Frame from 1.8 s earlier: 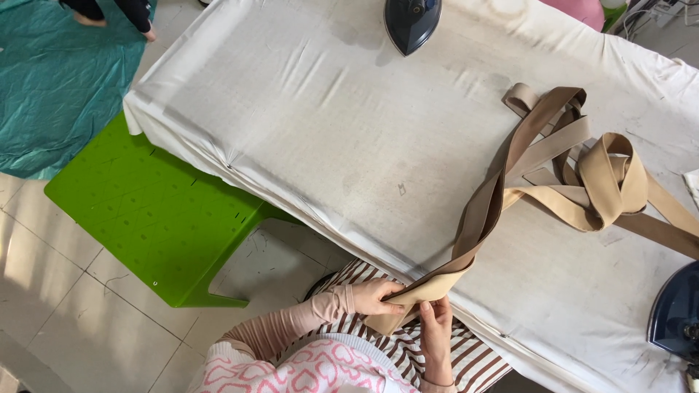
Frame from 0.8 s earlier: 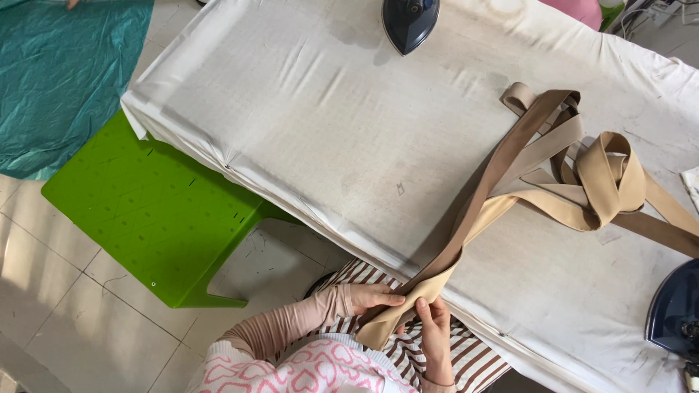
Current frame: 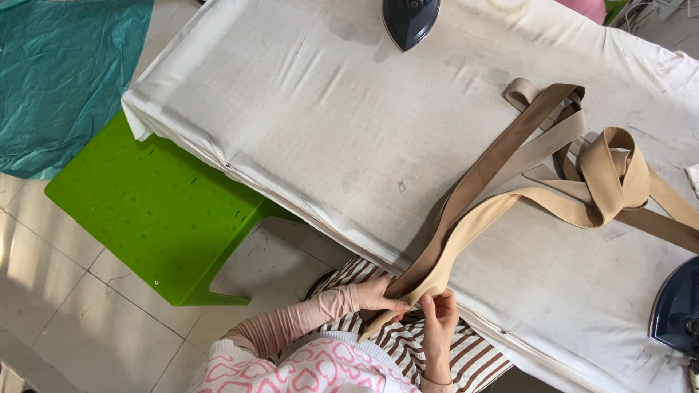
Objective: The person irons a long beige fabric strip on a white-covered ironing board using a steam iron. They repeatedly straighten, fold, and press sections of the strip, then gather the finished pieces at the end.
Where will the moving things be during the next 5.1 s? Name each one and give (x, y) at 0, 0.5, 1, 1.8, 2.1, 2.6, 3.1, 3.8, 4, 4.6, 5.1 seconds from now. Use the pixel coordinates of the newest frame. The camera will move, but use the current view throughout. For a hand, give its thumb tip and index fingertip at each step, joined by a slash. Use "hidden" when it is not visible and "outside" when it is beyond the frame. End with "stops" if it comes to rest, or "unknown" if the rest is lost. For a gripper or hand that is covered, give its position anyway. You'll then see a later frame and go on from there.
bunch of beige and brown fabric strips: (524, 175) (523, 175) (524, 176) (523, 174) (523, 175) (521, 175) (513, 193) (487, 217) (483, 231) (478, 220) (494, 177)
left hand: (409, 309)/(403, 312) (411, 304)/(414, 291) (407, 284)/(415, 280) (408, 321)/(403, 311) (408, 304)/(415, 298) (406, 326)/(414, 318) (383, 294)/(372, 307) (424, 296)/(431, 281) (420, 311)/(431, 297) (375, 316)/(379, 316) (367, 310)/(357, 300)
right hand: (427, 296)/(430, 294) (420, 301)/(424, 289) (438, 300)/(432, 285) (433, 296)/(434, 287) (419, 297)/(434, 279) (412, 307)/(414, 289) (386, 316)/(401, 321) (382, 334)/(393, 325) (444, 308)/(435, 285) (483, 229)/(507, 211) (461, 265)/(446, 273)

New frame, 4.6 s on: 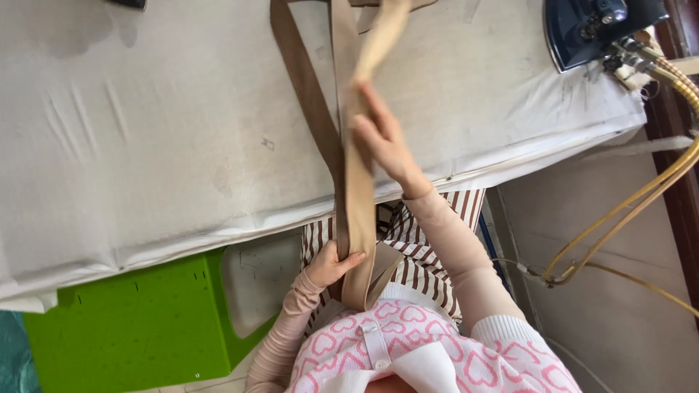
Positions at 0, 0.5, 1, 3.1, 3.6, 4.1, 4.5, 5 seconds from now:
bunch of beige and brown fabric strips: (355, 109) (337, 54) (360, 52) (279, 148) (273, 204) (283, 234) (311, 171) (313, 148)
left hand: (356, 256)/(360, 251) (342, 262)/(328, 262) (358, 259)/(355, 256) unknown
right hand: (358, 119)/(362, 84) (368, 167)/(367, 182) (362, 204)/(335, 181) (378, 261)/(390, 261) (439, 227)/(439, 223) (568, 304)/(543, 273) (625, 55)/outside (327, 211)/(313, 191)

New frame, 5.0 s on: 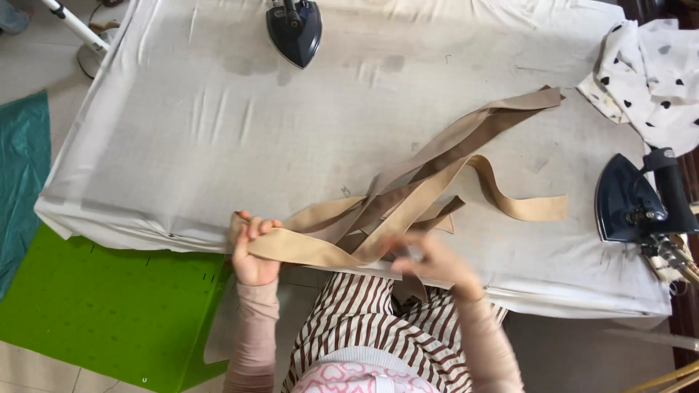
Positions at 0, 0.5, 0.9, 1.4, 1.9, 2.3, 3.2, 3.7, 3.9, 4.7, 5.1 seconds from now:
bunch of beige and brown fabric strips: (382, 213) (396, 208) (392, 206) (409, 215) (401, 217) (418, 202) (402, 199) (400, 199) (401, 199) (414, 201) (414, 201)
left hand: (245, 227)/(243, 214) (385, 258)/(393, 255) (401, 270)/(376, 223) (269, 225)/(304, 197) (202, 193)/(228, 148) (244, 172)/(246, 160) (267, 169)/(273, 161) (266, 171)/(281, 171) (269, 172)/(283, 172) (273, 186)/(288, 161) (277, 184)/(291, 162)
right hand: (390, 264)/(381, 244) (392, 301)/(359, 256) (413, 254)/(387, 231) (494, 249)/(485, 227) (526, 248)/(518, 229) (538, 243)/(533, 226) (532, 242)/(526, 228) stops

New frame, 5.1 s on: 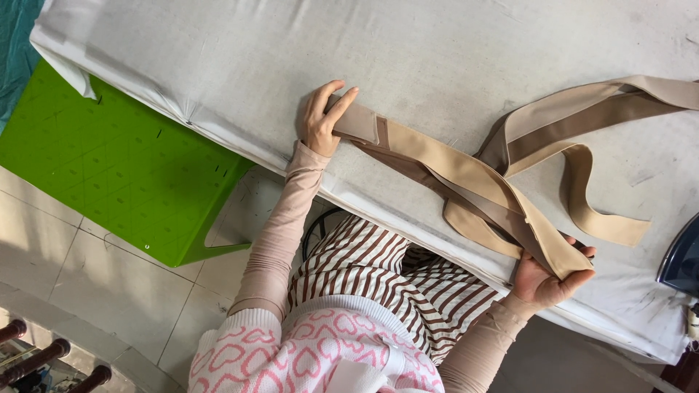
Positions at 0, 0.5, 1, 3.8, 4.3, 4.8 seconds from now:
bunch of beige and brown fabric strips: (486, 186) (485, 184) (480, 185) (500, 199) (494, 198) (491, 196)
left hand: (327, 109)/(355, 88) (326, 108)/(341, 82) (267, 82)/(278, 62) (347, 134)/(351, 130) (347, 129)/(348, 131) (341, 123)/(348, 125)
right hand: (591, 272)/(593, 252) (592, 272)/(593, 253) (585, 268)/(591, 250) (590, 278)/(582, 253) (591, 277)/(587, 257) (583, 267)/(579, 242)

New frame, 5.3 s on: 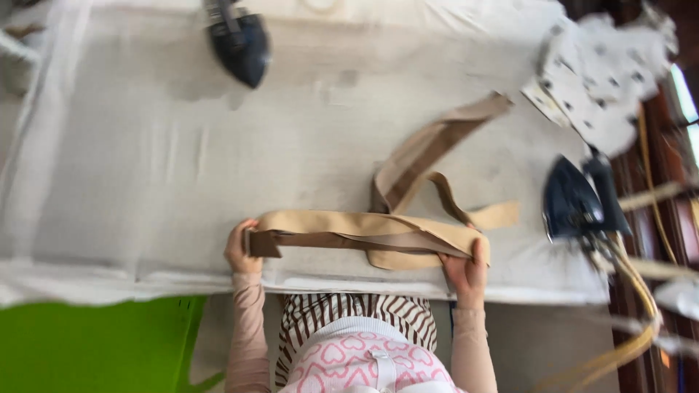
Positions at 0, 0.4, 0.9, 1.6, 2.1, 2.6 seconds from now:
bunch of beige and brown fabric strips: (382, 226) (376, 210) (292, 141) (310, 132) (330, 122) (335, 117)
left hand: (257, 229)/(251, 222) (240, 240)/(237, 230) (209, 248)/(215, 237) (234, 235)/(245, 225) (246, 226)/(250, 226) (335, 221)/(319, 193)
right hand: (479, 238)/(471, 222) (454, 161)/(461, 164) (346, 61)/(352, 42) (426, 160)/(438, 141) (427, 158)/(441, 139) (469, 104)/(474, 95)

